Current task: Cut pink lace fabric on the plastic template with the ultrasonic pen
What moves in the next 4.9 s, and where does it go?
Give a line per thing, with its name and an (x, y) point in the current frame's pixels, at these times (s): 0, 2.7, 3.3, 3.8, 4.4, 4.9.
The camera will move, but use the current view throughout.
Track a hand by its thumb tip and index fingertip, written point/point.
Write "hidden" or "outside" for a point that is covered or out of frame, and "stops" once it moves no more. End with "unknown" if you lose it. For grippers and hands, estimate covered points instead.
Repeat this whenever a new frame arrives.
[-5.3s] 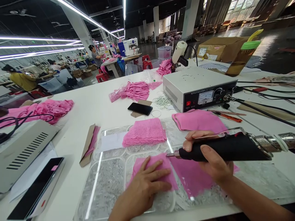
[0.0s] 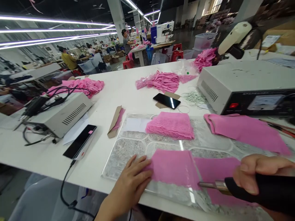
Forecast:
black ultrasonic pen with metal tip: hidden hidden hidden (204, 181) (170, 182) (170, 181)
left hand: (148, 177)/(156, 175) (130, 178)/(149, 176) (126, 179)/(149, 171) (127, 179)/(147, 174) (128, 178)/(147, 176) (128, 179)/(146, 176)

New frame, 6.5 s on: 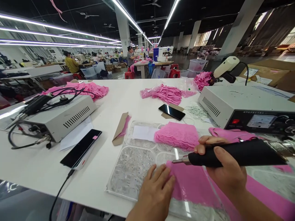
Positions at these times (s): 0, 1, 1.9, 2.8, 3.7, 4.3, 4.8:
black ultrasonic pen with metal tip: (235, 154) outside outside outside outside outside (259, 156)
left hand: (168, 184)/(175, 178) (181, 185)/(189, 177) (193, 165)/(197, 167) (198, 175)/(203, 174) (203, 195)/(207, 187) (206, 197)/(208, 188) (172, 184)/(177, 179)
right hand: (214, 147)/(210, 145) (287, 161)/(271, 157) outside/(281, 160) outside/(283, 161) (278, 153)/(267, 149) (269, 153)/(263, 153) (243, 147)/(237, 144)

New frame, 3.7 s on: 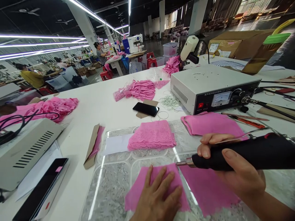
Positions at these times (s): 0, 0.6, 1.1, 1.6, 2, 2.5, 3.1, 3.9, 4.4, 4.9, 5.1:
black ultrasonic pen with metal tip: (247, 154) (240, 155) (208, 156) (175, 157) (169, 157) (164, 158) (140, 191) (138, 185) (162, 167) (159, 168) (157, 170)
left hand: (177, 199)/(180, 188) (179, 201)/(181, 189) (144, 202)/(150, 192) (141, 208)/(143, 198) (135, 216)/(136, 209) outside/(135, 216) outside/(131, 220) outside/(130, 220) outside outside outside/(123, 220)
right hand: (222, 148)/(215, 144) (216, 150)/(213, 149) (195, 147)/(191, 144) (154, 155)/(156, 153) (151, 157)/(154, 154) (153, 153)/(156, 151) (124, 186)/(130, 184) (123, 183)/(128, 182) (148, 164)/(156, 158) (145, 164)/(150, 160) (141, 167)/(148, 162)

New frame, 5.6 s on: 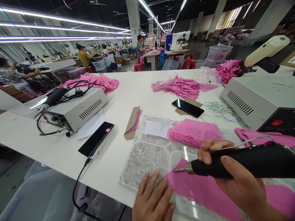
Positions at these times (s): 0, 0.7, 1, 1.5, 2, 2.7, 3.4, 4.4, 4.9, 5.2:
black ultrasonic pen with metal tip: (247, 163) (259, 153) (260, 156) (256, 156) outside outside outside outside outside outside
left hand: (170, 201)/(172, 190) (169, 200)/(171, 189) (168, 200)/(171, 190) (168, 199)/(171, 190) (166, 197)/(170, 189) (166, 196)/(171, 189) (164, 194)/(171, 188) unknown
right hand: (217, 153)/(216, 153) (230, 145)/(228, 146) (228, 147)/(226, 147) (220, 147)/(220, 150) (262, 148)/(259, 150) (253, 148)/(250, 149) (281, 155)/(276, 155) outside outside outside

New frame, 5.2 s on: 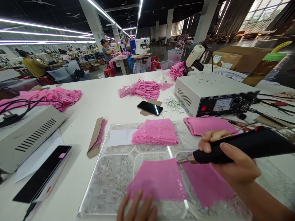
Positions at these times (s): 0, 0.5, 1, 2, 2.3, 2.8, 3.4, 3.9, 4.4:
black ultrasonic pen with metal tip: (244, 146) (244, 148) (246, 148) (264, 163) (264, 167) (278, 156) (263, 150) (268, 149) (274, 153)
right hand: (220, 143)/(215, 141) (221, 146)/(215, 143) (222, 146)/(216, 145) (242, 164)/(230, 160) (239, 165)/(229, 162) (250, 154)/(240, 150) (235, 145)/(229, 142) (241, 146)/(235, 144) (249, 152)/(239, 150)

